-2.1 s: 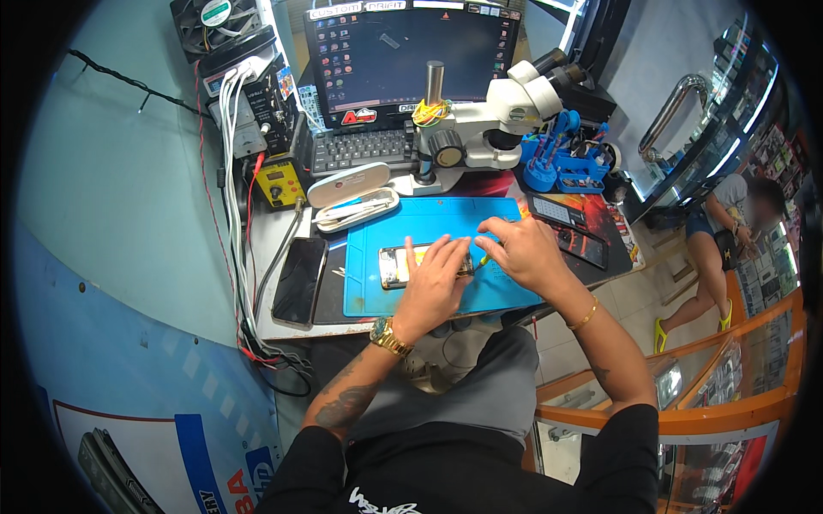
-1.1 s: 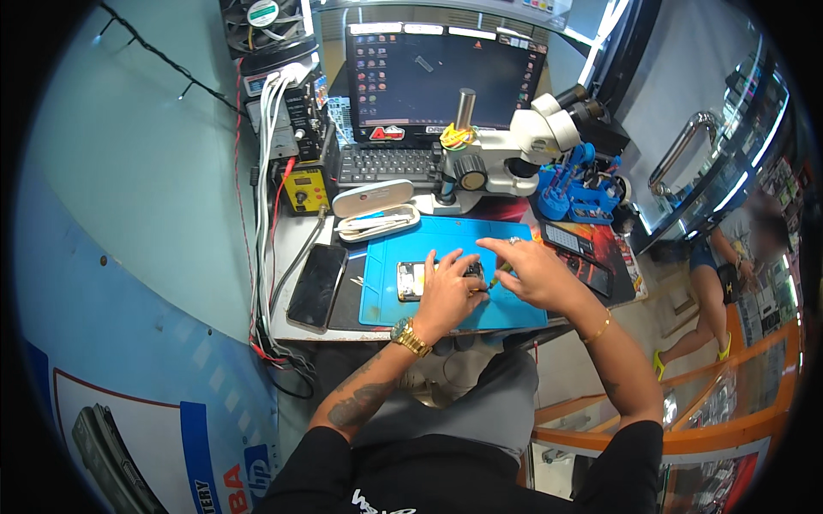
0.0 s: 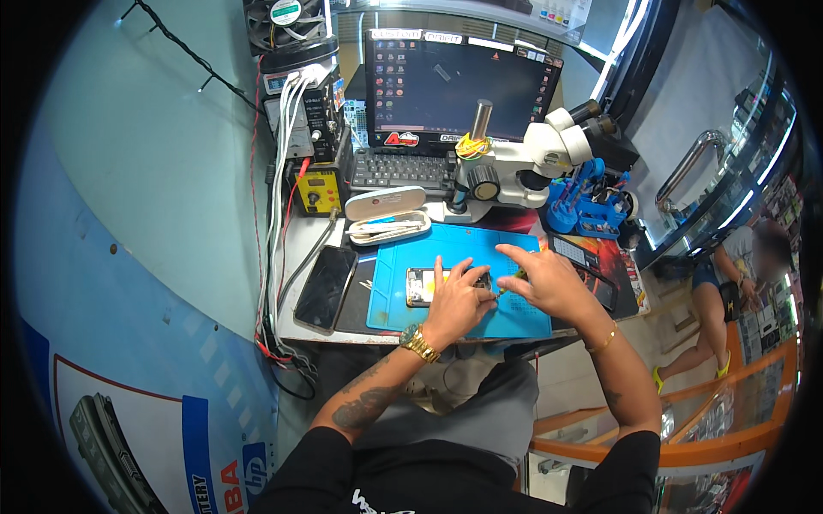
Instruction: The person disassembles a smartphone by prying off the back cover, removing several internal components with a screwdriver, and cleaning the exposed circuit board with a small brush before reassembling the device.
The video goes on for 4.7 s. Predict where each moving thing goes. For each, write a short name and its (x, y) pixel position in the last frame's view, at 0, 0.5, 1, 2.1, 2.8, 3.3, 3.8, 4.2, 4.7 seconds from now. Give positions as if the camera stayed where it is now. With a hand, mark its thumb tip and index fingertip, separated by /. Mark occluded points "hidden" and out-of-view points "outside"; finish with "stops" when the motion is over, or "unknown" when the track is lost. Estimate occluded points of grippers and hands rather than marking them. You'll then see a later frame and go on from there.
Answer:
left hand: (491, 307)/(492, 299) (490, 306)/(488, 302) (478, 315)/(474, 265) (480, 313)/(472, 262) (502, 278)/(502, 273) (475, 300)/(474, 283) (471, 285)/(471, 280) (500, 289)/(494, 279) (487, 302)/(487, 290)
right hand: (507, 280)/(501, 252) (524, 267)/(516, 241) (522, 278)/(515, 267) (519, 273)/(514, 251) (490, 263)/(488, 243) (505, 263)/(499, 241) (506, 268)/(494, 244) (497, 270)/(496, 244) (505, 269)/(499, 244)

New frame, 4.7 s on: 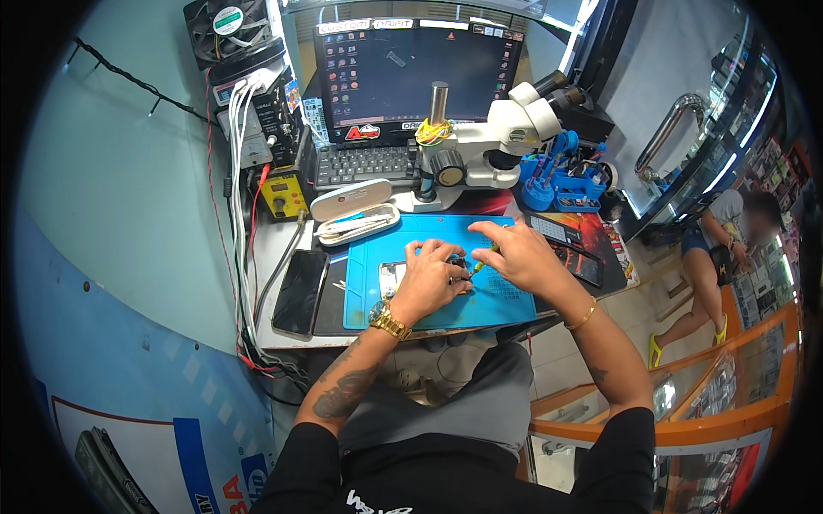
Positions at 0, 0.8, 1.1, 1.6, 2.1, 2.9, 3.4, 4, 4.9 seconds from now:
yellow-green precision screwdriver: (484, 262) (496, 251) (484, 266) (491, 265) (501, 238) hidden hidden hidden (471, 242)
left hand: (467, 290)/(465, 277) (456, 273)/(460, 269) (432, 258)/(448, 244) (430, 260)/(445, 243) (430, 262)/(446, 243) (467, 243)/(472, 216) (475, 243)/(476, 240) (476, 243)/(475, 239) (477, 260)/(465, 237)
right hand: (480, 255)/(472, 230) (499, 247)/(487, 222) (494, 257)/(486, 247) (500, 262)/(493, 252) (502, 234)/(500, 213) (470, 223)/(473, 215) (467, 229)/(461, 211) (467, 231)/(456, 207) (472, 228)/(460, 202)

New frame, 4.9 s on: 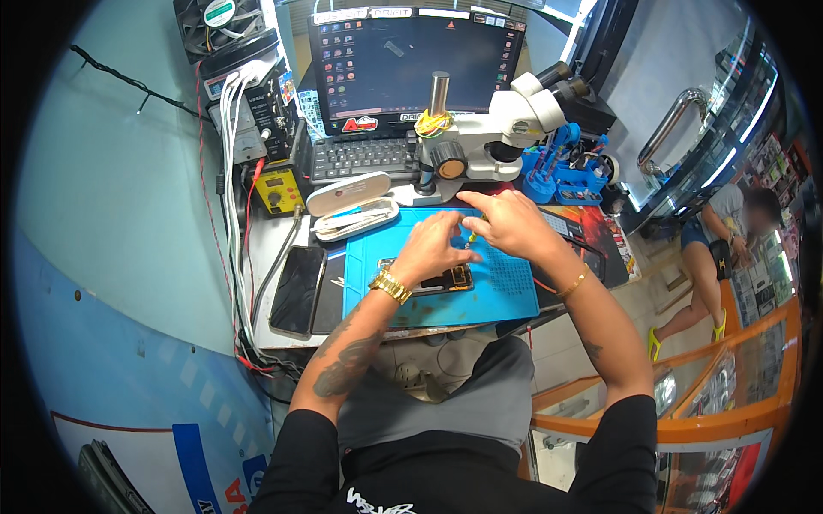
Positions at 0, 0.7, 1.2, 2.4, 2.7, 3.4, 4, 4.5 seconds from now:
yellow-green precision screwdriver: (472, 236) (474, 234) (490, 222) (404, 243) (394, 246) (402, 239) (394, 244) (395, 247)
left hand: (477, 255)/(465, 231) (463, 255)/(459, 252) (461, 249)/(458, 248) (392, 287)/(380, 246) (393, 270)/(391, 251) (381, 250)/(388, 230) (379, 253)/(386, 233) (386, 252)/(387, 227)
right hand: (473, 222)/(460, 195) (475, 226)/(469, 202) (496, 220)/(486, 200) (405, 235)/(401, 219) (389, 229)/(387, 215) (394, 220)/(398, 212) (388, 239)/(387, 227) (391, 238)/(379, 225)

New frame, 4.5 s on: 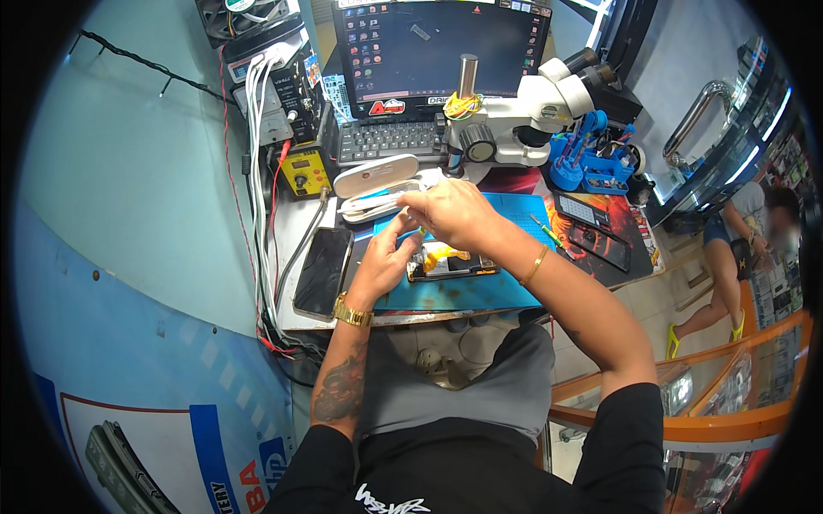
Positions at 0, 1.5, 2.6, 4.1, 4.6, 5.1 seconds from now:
yellow-green precision screwdriver: (423, 229) (424, 225) (430, 210) hidden hidden hidden
left hand: (414, 234)/(416, 209) (424, 243)/(419, 239) (421, 243)/(416, 239) (406, 238)/(419, 230) (411, 234)/(418, 226) (414, 229)/(413, 223)
right hand: (420, 220)/(408, 206) (420, 215)/(402, 191) (434, 202)/(419, 185) (403, 217)/(395, 198) (396, 221)/(388, 203) (398, 216)/(394, 201)

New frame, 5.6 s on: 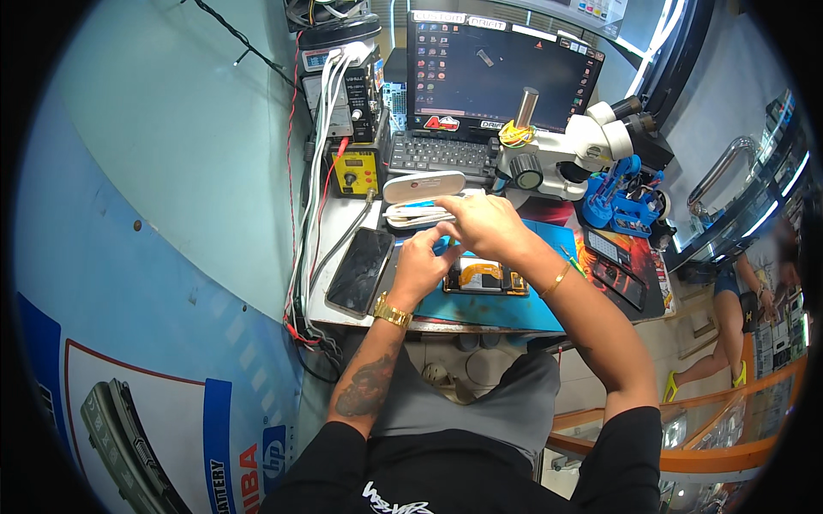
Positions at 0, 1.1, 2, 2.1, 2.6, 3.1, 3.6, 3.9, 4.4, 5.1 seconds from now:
yellow-green precision screwdriver: hidden (454, 238) (483, 233) (487, 233) (496, 243) (495, 241) (463, 238) stops
left hand: (461, 248)/(454, 238) (448, 258)/(442, 254) (443, 251)/(438, 252) (443, 252)/(439, 254) (444, 253)/(438, 247) (433, 252)/(428, 249) (435, 255)/(432, 250) (439, 263)/(435, 252) (425, 263)/(425, 246) (426, 277)/(440, 257)
right hand: (452, 229)/(440, 204) (452, 226)/(440, 202) (487, 226)/(480, 204) (492, 226)/(485, 204) (499, 241)/(491, 218) (498, 241)/(490, 218) (467, 234)/(460, 211) (467, 236)/(460, 214) (466, 237)/(461, 215) (463, 237)/(454, 217)

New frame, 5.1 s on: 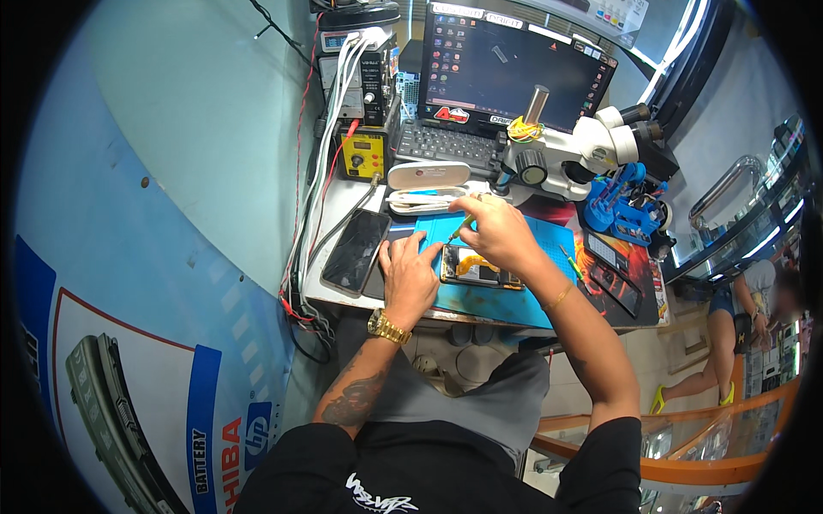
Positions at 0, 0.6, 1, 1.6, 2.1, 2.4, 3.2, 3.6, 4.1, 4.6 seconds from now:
yellow-green precision screwdriver: (462, 227) (458, 227) (470, 218) (469, 241) (476, 240) (481, 249) (461, 235) (463, 235) (464, 236) (454, 240)
left hand: (424, 265)/(438, 245) (425, 264)/(436, 243) (440, 261)/(426, 234) (445, 268)/(421, 224) (445, 273)/(425, 228) (453, 282)/(440, 253) (454, 282)/(448, 253) (452, 281)/(447, 255) (452, 281)/(447, 254) (457, 253)/(454, 232)
right hand: (463, 227)/(456, 207) (464, 222)/(450, 198) (476, 220)/(474, 211) (482, 253)/(478, 244) (493, 246)/(489, 241) (488, 247)/(490, 243) (465, 229)/(463, 214) (463, 227)/(460, 210) (464, 235)/(456, 218) (457, 237)/(447, 219)

